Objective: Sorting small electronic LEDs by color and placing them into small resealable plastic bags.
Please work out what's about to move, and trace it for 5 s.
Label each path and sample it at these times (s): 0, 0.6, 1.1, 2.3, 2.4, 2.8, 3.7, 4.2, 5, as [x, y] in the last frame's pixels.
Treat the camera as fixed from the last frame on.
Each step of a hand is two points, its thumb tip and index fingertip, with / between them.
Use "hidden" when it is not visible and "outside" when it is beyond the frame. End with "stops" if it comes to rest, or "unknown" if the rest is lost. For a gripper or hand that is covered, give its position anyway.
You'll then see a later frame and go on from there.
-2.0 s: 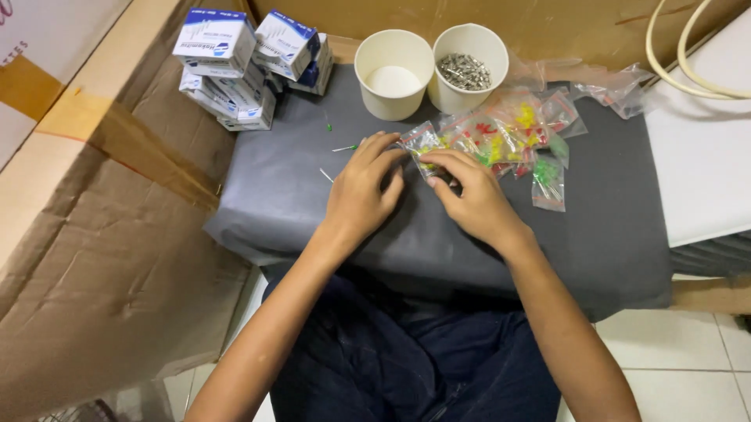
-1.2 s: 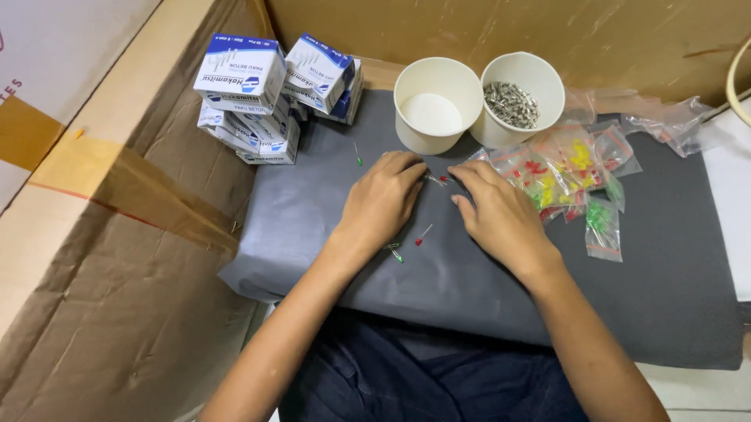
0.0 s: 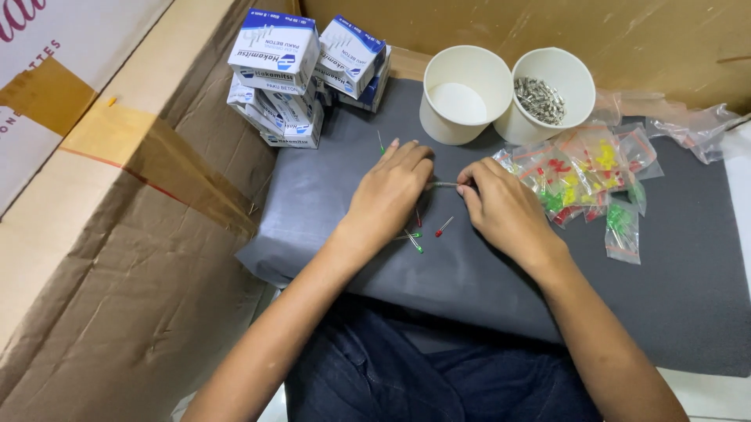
red LED: [448, 184] [514, 212] [570, 237] [573, 241] stops
left hand: [430, 186]/[428, 171] [452, 190]/[453, 185] [540, 244]/[537, 243] [447, 219]/[452, 211] [433, 212]/[433, 204] [416, 220]/[405, 208] [477, 220]/[487, 215] [550, 256]/[550, 241] [530, 197]/[540, 182]
right hand: [465, 191]/[462, 183] [498, 191]/[493, 181] [583, 247]/[576, 240] [507, 234]/[503, 222] [484, 236]/[481, 221] [440, 236]/[436, 224] [537, 242]/[532, 236] [586, 255]/[580, 244] [576, 216]/[576, 199]

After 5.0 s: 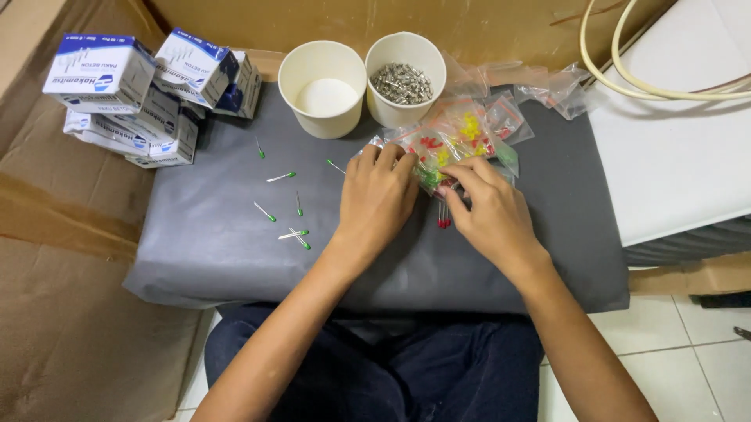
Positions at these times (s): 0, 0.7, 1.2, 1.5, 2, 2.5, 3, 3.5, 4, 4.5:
clear zip bag of red LEDs: [429, 145] [423, 148] [435, 161] [458, 162] [467, 168] [458, 180] [462, 183] [468, 179] [453, 167] [450, 167]
left hand: [407, 177]/[411, 161] [400, 160]/[399, 158] [408, 165]/[405, 169] [459, 167]/[457, 135] [450, 164]/[454, 165] [462, 183]/[448, 176] [474, 189]/[477, 175] [461, 172]/[471, 150] [444, 155]/[455, 133] [444, 157]/[452, 134]
right hand: [446, 188]/[443, 173] [436, 177]/[439, 152] [464, 159]/[465, 140] [475, 161]/[477, 146] [485, 166]/[497, 148] [468, 178]/[473, 168] [461, 184]/[463, 179] [459, 189]/[463, 166] [451, 228]/[459, 204] [459, 201]/[460, 196]

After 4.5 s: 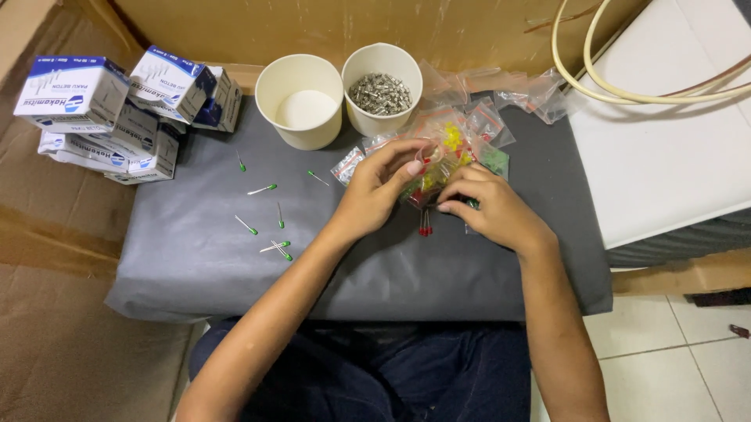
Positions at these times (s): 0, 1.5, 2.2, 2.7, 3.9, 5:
clear zip bag of red LEDs: [427, 172] [424, 173] [417, 171] [445, 179] [442, 176] [428, 172]
left hand: [419, 162]/[427, 140] [414, 158]/[428, 142] [407, 151]/[424, 138] [429, 176]/[446, 160] [427, 179]/[442, 164] [409, 153]/[426, 140]
right hand: [439, 206]/[440, 200] [434, 208]/[439, 192] [430, 210]/[432, 207] [482, 166]/[486, 163] [461, 174]/[457, 161] [447, 189]/[447, 183]

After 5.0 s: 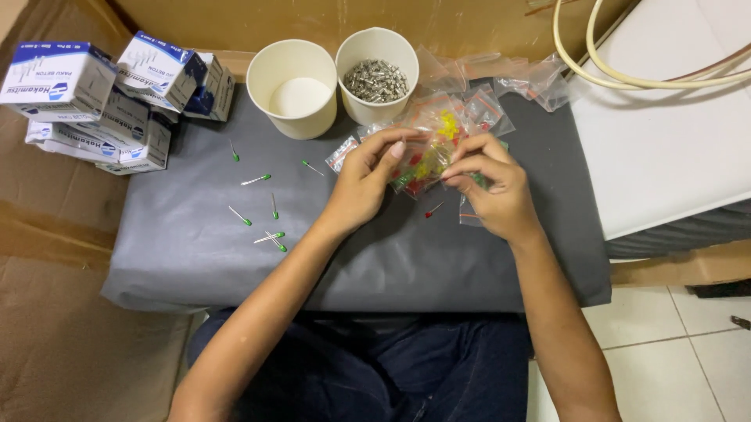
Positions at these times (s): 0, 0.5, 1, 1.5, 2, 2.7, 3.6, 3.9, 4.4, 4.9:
clear zip bag of red LEDs: [422, 161] [442, 168] [440, 164] [410, 155] [444, 164] [436, 167] [438, 174] [436, 174] [431, 173] [443, 164]
red LED: [433, 211] [433, 211] [433, 211] [427, 216] [474, 162] hidden hidden hidden hidden hidden
left hand: [404, 142]/[421, 128] [428, 170]/[441, 154] [417, 159]/[432, 143] [391, 138]/[408, 123] [423, 165]/[435, 148] [421, 163]/[441, 151] [426, 169]/[433, 165] [430, 169]/[437, 162] [435, 173]/[433, 150] [438, 176]/[432, 148]
right hand: [443, 179]/[443, 173] [464, 168]/[462, 164] [459, 157]/[463, 139] [424, 220]/[423, 214] [477, 159]/[479, 159] [449, 167]/[454, 154] [446, 165]/[452, 167] [447, 164]/[449, 167] [439, 169]/[441, 171] [462, 152]/[462, 151]

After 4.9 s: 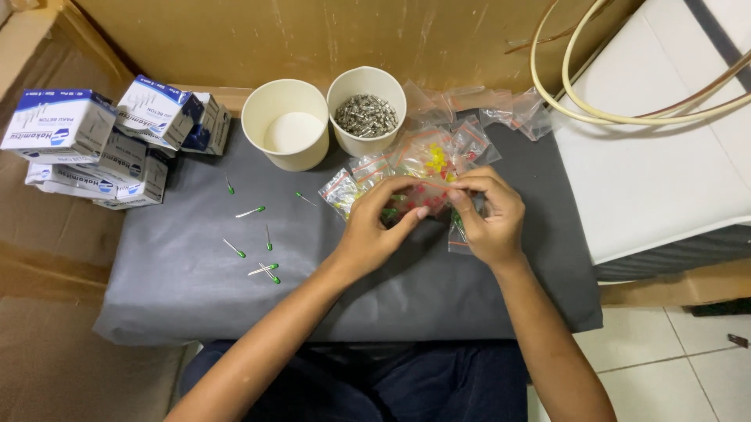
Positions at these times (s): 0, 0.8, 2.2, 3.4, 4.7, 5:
clear zip bag of red LEDs: [431, 198] [431, 164] [432, 146] [423, 147] stops
left hand: [426, 210]/[420, 183] [429, 177]/[419, 146] [429, 171]/[429, 148] [216, 223]/[217, 200] [224, 215]/[239, 202] [228, 223]/[247, 212]
right hand: [449, 187]/[449, 186] [440, 182]/[442, 179] [451, 167]/[450, 153] [300, 210]/[282, 190] [256, 213]/[241, 204] [259, 217]/[243, 211]

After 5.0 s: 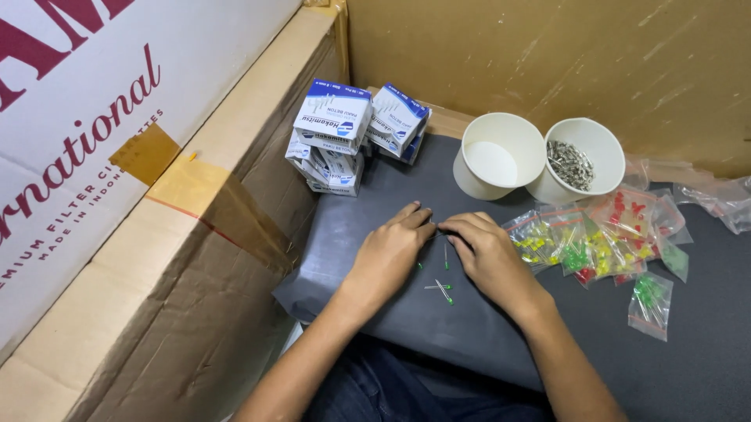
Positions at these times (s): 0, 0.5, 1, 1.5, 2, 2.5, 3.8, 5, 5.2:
green LED: [438, 287] [438, 287] [438, 287] [454, 285] [446, 265] [445, 250] [580, 303] [584, 314] [585, 315]
green LED: [445, 293] [445, 293] [450, 296] [455, 287] [448, 268] [446, 251] [585, 311] [593, 318] [594, 319]
left hand: [420, 234]/[437, 228] [439, 258]/[446, 248] [440, 299]/[443, 259] [445, 285]/[447, 257] [428, 263]/[436, 248] [433, 248]/[443, 235] [549, 294]/[560, 299] [673, 254]/[684, 243] [688, 221]/[692, 217]
right hand: [452, 236]/[439, 227] [467, 266]/[451, 257] [466, 295]/[460, 264] [464, 283]/[457, 258] [464, 275]/[458, 255] [461, 256]/[449, 248] [598, 312]/[587, 295] [717, 270]/[714, 252] [727, 241]/[716, 220]

